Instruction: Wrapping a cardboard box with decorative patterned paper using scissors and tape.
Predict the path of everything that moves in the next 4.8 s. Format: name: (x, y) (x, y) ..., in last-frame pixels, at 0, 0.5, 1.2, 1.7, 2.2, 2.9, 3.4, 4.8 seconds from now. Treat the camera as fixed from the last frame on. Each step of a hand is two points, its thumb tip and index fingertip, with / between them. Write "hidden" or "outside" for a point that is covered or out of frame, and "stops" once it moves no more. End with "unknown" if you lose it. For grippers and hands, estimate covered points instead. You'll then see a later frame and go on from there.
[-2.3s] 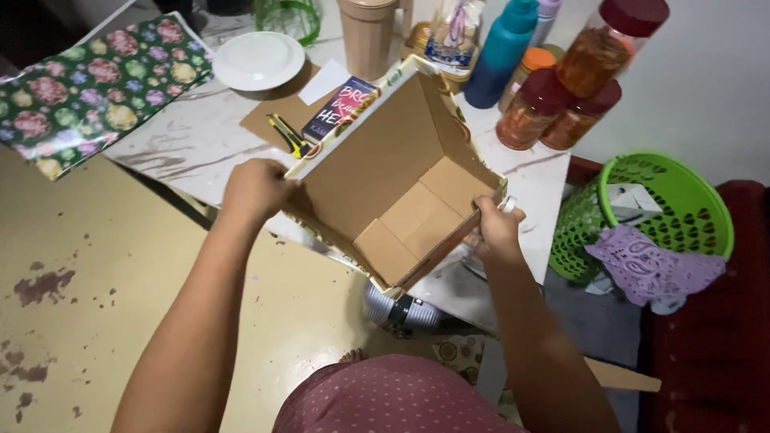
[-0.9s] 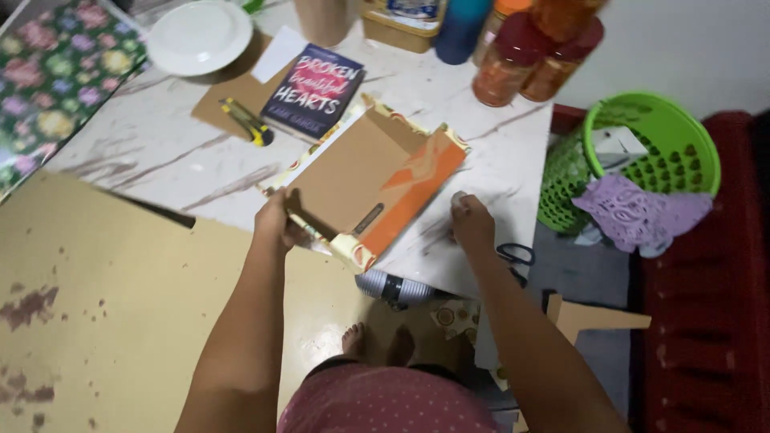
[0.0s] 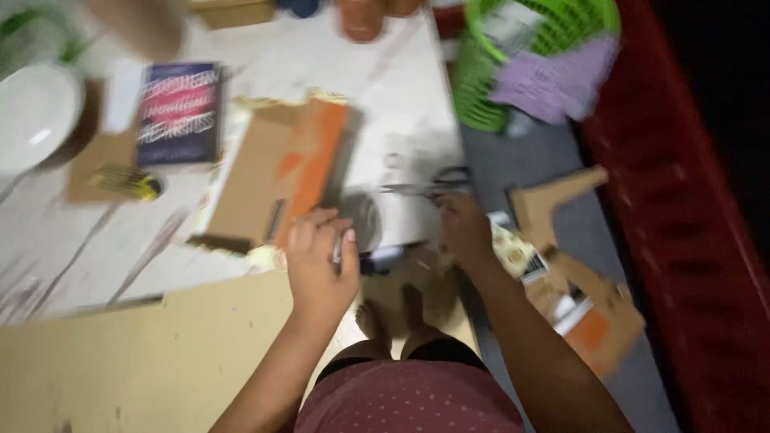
cream circle-patterned wrapping paper: (510, 250) (510, 250) (477, 255) (507, 251) (694, 272) (500, 217) (385, 140) (245, 187)
left hand: (348, 235)/(346, 227) (451, 300)/(455, 292) (435, 319)/(432, 314) (426, 327)/(425, 325) (586, 306)/(585, 267) (469, 266)/(483, 247) (368, 231)/(365, 193) (224, 257)/(209, 257)
right hand: (444, 211)/(441, 202) (508, 339)/(504, 332) (477, 317)/(477, 321) (513, 305)/(508, 300) (637, 317)/(629, 295) (574, 256)/(587, 203) (527, 178)/(525, 169) (301, 79)/(280, 44)

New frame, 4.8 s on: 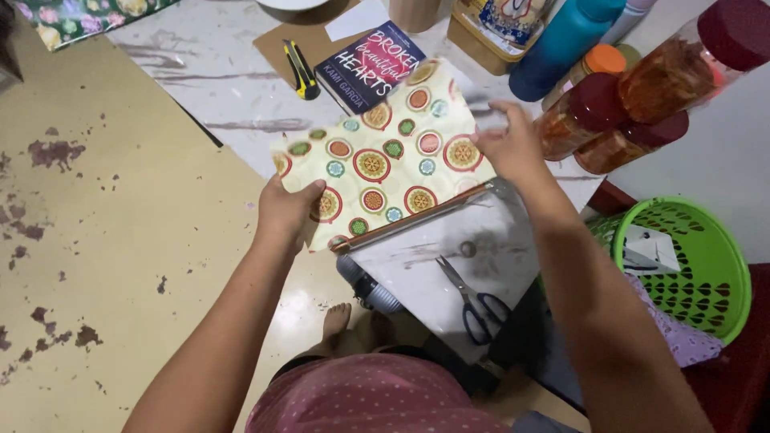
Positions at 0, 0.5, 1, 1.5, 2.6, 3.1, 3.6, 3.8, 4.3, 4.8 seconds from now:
cream circle-patterned wrapping paper: (379, 159) (384, 160) (390, 165) (386, 167) (394, 156) (386, 158) stops
left hand: (322, 183)/(311, 173) (323, 194)/(290, 175) (325, 203)/(313, 191) (337, 224)/(306, 187) (304, 219)/(304, 196) (329, 218)/(308, 189) (326, 218)/(317, 191) (326, 218)/(321, 195) (336, 236)/(321, 201) (346, 232)/(319, 201)
right hand: (477, 139)/(488, 109) (480, 167)/(491, 137) (481, 178)/(478, 151) (478, 177)/(478, 155) (366, 250)/(348, 211) (363, 253)/(340, 217) (359, 253)/(341, 218) (360, 253)/(341, 219) (360, 252)/(340, 220) (365, 257)/(345, 226)

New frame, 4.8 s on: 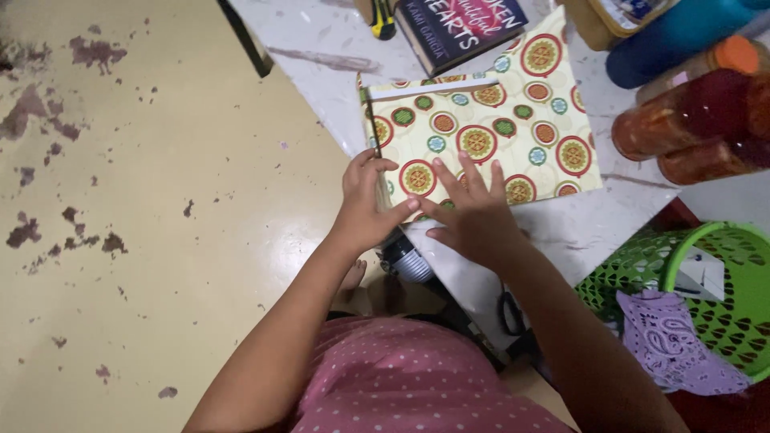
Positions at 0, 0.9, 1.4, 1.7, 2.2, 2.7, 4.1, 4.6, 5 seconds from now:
left hand: (414, 207)/(393, 167) (408, 206)/(384, 170) (403, 207)/(380, 171) (406, 206)/(380, 170) (418, 217)/(393, 170) (419, 216)/(401, 169) (414, 222)/(370, 157) (415, 213)/(391, 156) (410, 200)/(399, 153)
right hand: (430, 238)/(418, 201) (555, 166)/(577, 140) (560, 167)/(573, 143) (567, 167)/(578, 141) (546, 196)/(579, 145) (540, 200)/(575, 150) (547, 201)/(571, 148) (529, 188)/(543, 150) (529, 179)/(532, 150)

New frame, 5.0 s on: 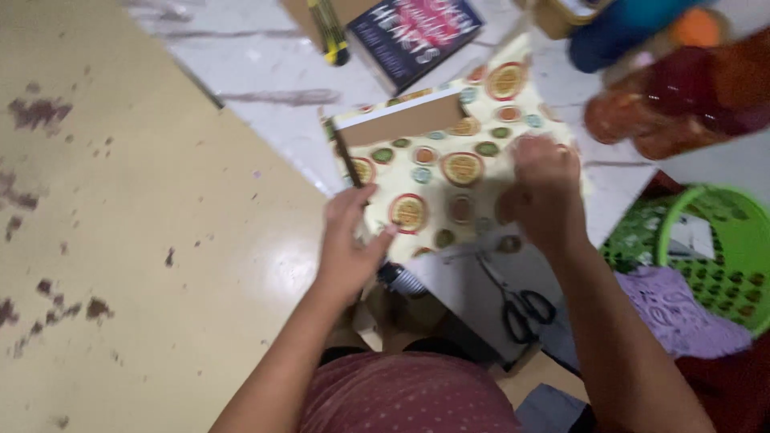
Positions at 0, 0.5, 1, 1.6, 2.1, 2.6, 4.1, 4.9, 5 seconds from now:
cream circle-patterned wrapping paper: (462, 166) (401, 85) (442, 176) (435, 168) (433, 167) (443, 167) (435, 164) stops
left hand: (392, 232)/(372, 187) (326, 123)/(300, 72) (362, 216)/(339, 170) (356, 205)/(344, 189) (359, 211)/(343, 182) (383, 234)/(308, 174) (365, 228)/(349, 179) (359, 230)/(336, 179) (360, 230)/(335, 179)
right hand: (509, 187)/(507, 158) (624, 163)/(623, 148) (542, 193)/(546, 170) (526, 199)/(530, 168) (516, 206)/(526, 168) (508, 207)/(515, 171) (508, 219)/(511, 186) stops

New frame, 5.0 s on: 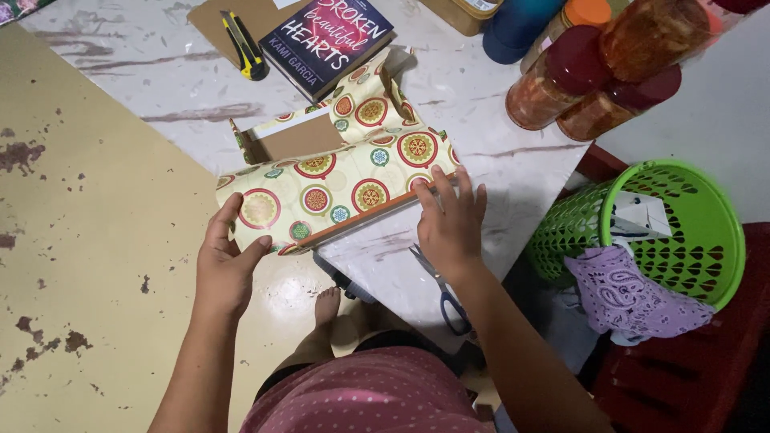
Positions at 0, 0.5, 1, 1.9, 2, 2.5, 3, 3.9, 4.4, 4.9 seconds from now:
cream circle-patterned wrapping paper: (339, 174) (339, 173) (337, 172) (346, 168) (347, 166) (346, 165) (350, 178) (320, 180) (337, 173) (331, 173)
blue-handled scissors: (443, 292) (443, 292) (443, 292) (443, 292) (443, 292) (443, 292) (443, 292) (432, 301) (337, 302) (330, 297)
left hand: (270, 242)/(242, 195) (271, 242)/(242, 194) (269, 240)/(240, 194) (282, 233)/(266, 198) (282, 233)/(278, 205) (284, 231)/(262, 192) (290, 241)/(256, 184) (269, 255)/(226, 192) (291, 254)/(244, 189) (297, 256)/(247, 191)
right hand: (428, 212)/(418, 185) (432, 214)/(421, 182) (433, 211)/(420, 184) (434, 197)/(422, 170) (434, 199)/(419, 169) (433, 197)/(419, 169) (459, 250)/(457, 231) (435, 314)/(429, 288) (331, 317)/(325, 298) (324, 309)/(319, 288)

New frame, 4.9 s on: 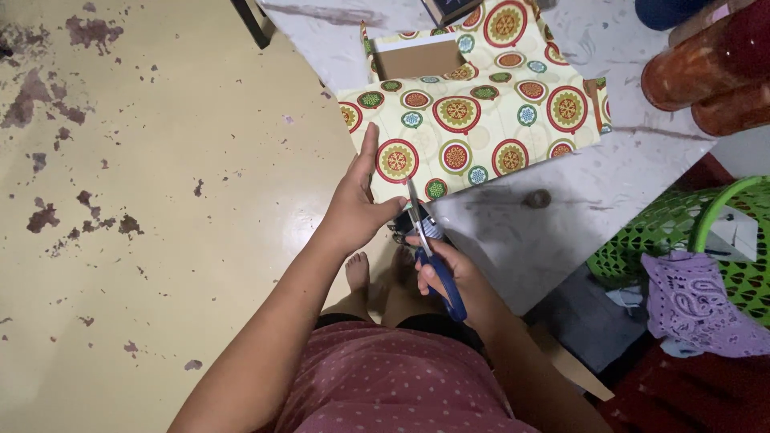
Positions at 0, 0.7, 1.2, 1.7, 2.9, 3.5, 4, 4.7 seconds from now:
cream circle-patterned wrapping paper: (469, 123) (471, 124) (478, 124) (481, 125) (481, 131) (491, 146) (491, 147) (498, 139)
blue-handled scissors: (431, 255) (433, 253) (433, 246) (431, 245) (433, 236) (439, 235) (439, 238) (436, 216)
left hand: (404, 204)/(370, 122) (405, 206)/(372, 122) (411, 213)/(383, 129) (412, 219)/(386, 134) (403, 188)/(387, 135) (410, 201)/(399, 130) (412, 207)/(397, 133) (420, 215)/(395, 136)
right hand: (420, 265)/(409, 242) (421, 266)/(412, 244) (422, 258)/(415, 235) (422, 256)/(414, 236) (422, 251)/(416, 246) (433, 251)/(428, 247) (430, 251)/(425, 245) (426, 225)/(425, 230)

